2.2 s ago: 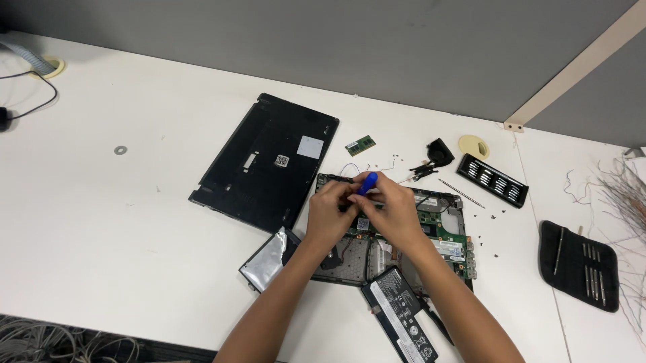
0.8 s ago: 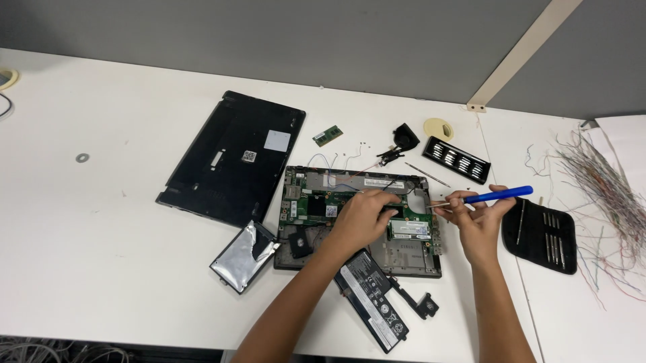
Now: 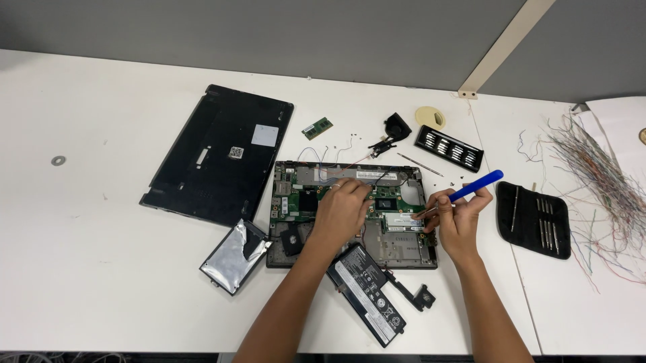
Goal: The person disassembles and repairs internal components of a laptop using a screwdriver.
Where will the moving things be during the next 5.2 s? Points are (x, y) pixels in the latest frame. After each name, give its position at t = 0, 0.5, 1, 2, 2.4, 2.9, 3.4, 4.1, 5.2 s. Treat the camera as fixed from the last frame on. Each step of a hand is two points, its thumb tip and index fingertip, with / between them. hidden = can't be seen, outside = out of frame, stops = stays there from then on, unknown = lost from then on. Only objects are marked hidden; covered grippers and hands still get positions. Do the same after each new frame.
blue-handled screwdriver: (459, 195) (454, 192) (455, 195) (449, 204) (422, 197) (422, 202) (421, 199) (425, 199) (416, 187)
left hand: (370, 201)/(368, 188) (373, 208)/(372, 192) (356, 208)/(369, 196) (327, 197)/(339, 185) (322, 193)/(329, 190) (323, 197)/(330, 188) (321, 196)/(331, 186) (316, 189)/(330, 175) (309, 183)/(319, 180)
right hand: (441, 194)/(462, 186) (438, 194)/(451, 189) (439, 194)/(454, 190) (419, 202)/(447, 194) (393, 201)/(419, 191) (401, 199)/(419, 193) (403, 195)/(417, 191) (405, 195)/(421, 190) (394, 195)/(395, 187)

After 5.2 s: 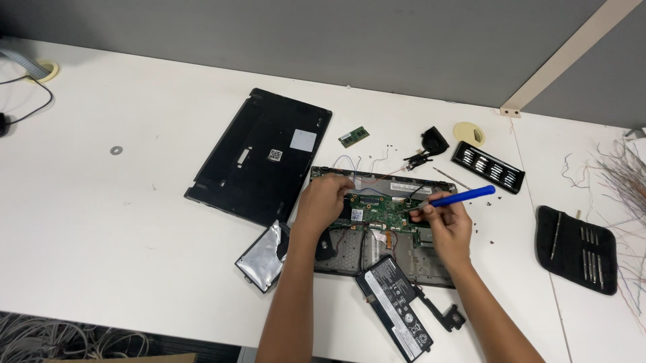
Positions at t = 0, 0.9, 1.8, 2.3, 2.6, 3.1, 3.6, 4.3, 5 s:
blue-handled screwdriver: (450, 200) (410, 185) (395, 185) (392, 179) (384, 173) (382, 173) (381, 175) (373, 177) (380, 173)
left hand: (342, 189)/(352, 186) (346, 190)/(353, 189) (346, 190)/(353, 188) (389, 185)/(394, 167) (381, 180)/(383, 164) (391, 178)/(379, 160) (389, 173)/(401, 144) (380, 174)/(404, 150) (386, 169)/(401, 140)
right hand: (427, 206)/(428, 199) (392, 190)/(394, 185) (383, 195)/(382, 192) (381, 193)/(380, 190) (380, 192)/(376, 188) (380, 192)/(379, 185) (374, 196)/(375, 182) (375, 193)/(369, 184) (378, 191)/(375, 176)

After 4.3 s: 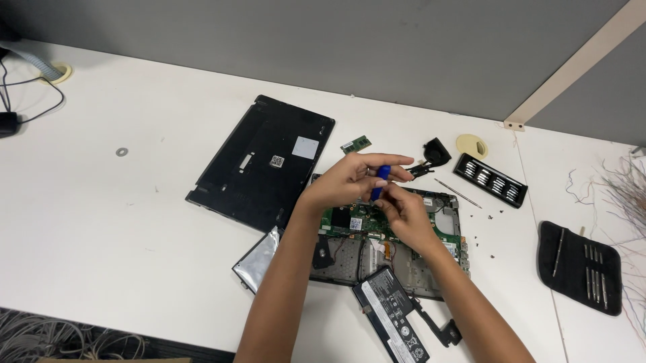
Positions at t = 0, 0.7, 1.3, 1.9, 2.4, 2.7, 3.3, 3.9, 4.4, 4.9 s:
blue-handled screwdriver: (378, 188) (386, 184) (389, 182) (389, 182) (389, 182) (391, 182) (386, 182) (392, 183) (393, 181) (373, 159)
left hand: (385, 185)/(410, 162) (391, 180)/(407, 152) (398, 181)/(407, 151) (401, 186)/(408, 153) (398, 181)/(407, 147) (397, 179)/(410, 146) (402, 186)/(406, 150) (394, 182)/(419, 162) (393, 178)/(415, 157) (374, 149)/(381, 122)
right hand: (380, 203)/(374, 195) (383, 202)/(380, 187) (380, 202)/(382, 186) (382, 205)/(382, 193) (382, 206)/(384, 193) (382, 206)/(383, 194) (378, 208)/(382, 201) (385, 201)/(388, 195) (385, 202)/(385, 193) (395, 189)/(383, 197)

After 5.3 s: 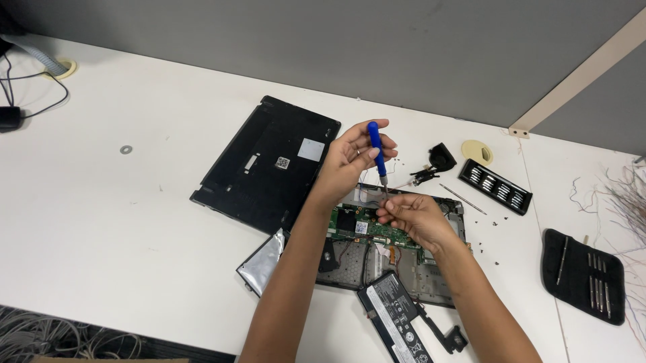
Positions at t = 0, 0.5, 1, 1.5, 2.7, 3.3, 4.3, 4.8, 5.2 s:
blue-handled screwdriver: (380, 159) (364, 149) (367, 153) (372, 156) (419, 178) (455, 180) stops
tiny screw: (388, 204) (424, 177) (396, 168) (396, 168) hidden hidden hidden hidden hidden
left hand: (378, 150)/(387, 124) (363, 140)/(365, 112) (368, 144)/(372, 117) (374, 149)/(380, 121) (425, 181)/(422, 161) (381, 191)/(386, 193) (374, 206)/(375, 209) (376, 229)/(378, 210) (374, 245)/(381, 210)
right hand: (389, 204)/(383, 205) (424, 177)/(425, 185) (403, 171)/(398, 165) (403, 173)/(401, 165) (410, 205)/(415, 200) (443, 193)/(448, 186) stops

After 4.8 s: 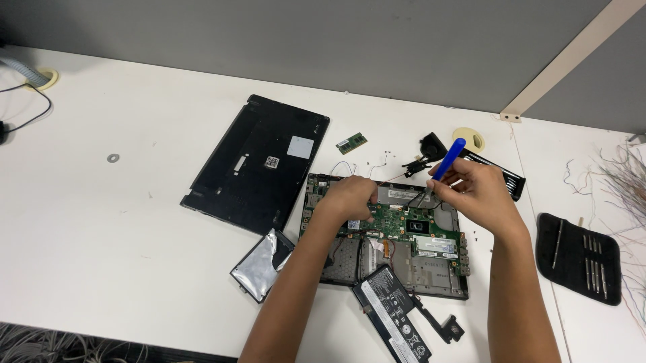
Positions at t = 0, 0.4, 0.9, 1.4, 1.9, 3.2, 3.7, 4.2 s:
blue-handled screwdriver: (443, 169) (441, 169) (439, 169) (426, 173) (403, 180) (382, 182) (373, 187) (370, 187)
left hand: (368, 222)/(369, 203) (366, 239)/(372, 203) (372, 232)/(372, 198) (370, 228)/(372, 193) (363, 222)/(374, 192) (317, 185)/(332, 186) (312, 183)/(324, 183) (359, 152)/(368, 148)
right hand: (430, 185)/(435, 176) (429, 184)/(434, 175) (428, 185)/(432, 176) (417, 190)/(422, 183) (397, 199)/(404, 188) (381, 188)/(384, 175) (373, 190)/(372, 180) (368, 193)/(365, 181)

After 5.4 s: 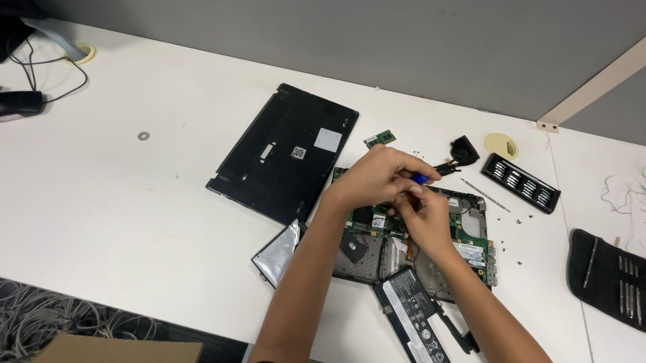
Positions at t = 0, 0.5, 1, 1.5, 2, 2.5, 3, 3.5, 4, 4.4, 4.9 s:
blue-handled screwdriver: (409, 184) (405, 183) (405, 187) (380, 170) (380, 176) (375, 169) (373, 171) (346, 143) (339, 141) (346, 145) (346, 145)
left hand: (411, 184)/(439, 174) (423, 196)/(437, 173) (409, 194)/(424, 176) (394, 180)/(387, 165) (388, 180)/(390, 168) (386, 171)/(373, 161) (386, 176)/(372, 169) (359, 135)/(356, 128) (353, 133)/(349, 128) (360, 140)/(356, 130) (359, 139)/(356, 129)
right hand: (397, 195)/(393, 192) (397, 200)/(398, 202) (388, 202)/(389, 202) (387, 201)/(383, 185) (389, 199)/(386, 183) (388, 199)/(389, 179) (388, 167)/(391, 145) (379, 175)/(378, 161) (359, 201)/(351, 187) stops

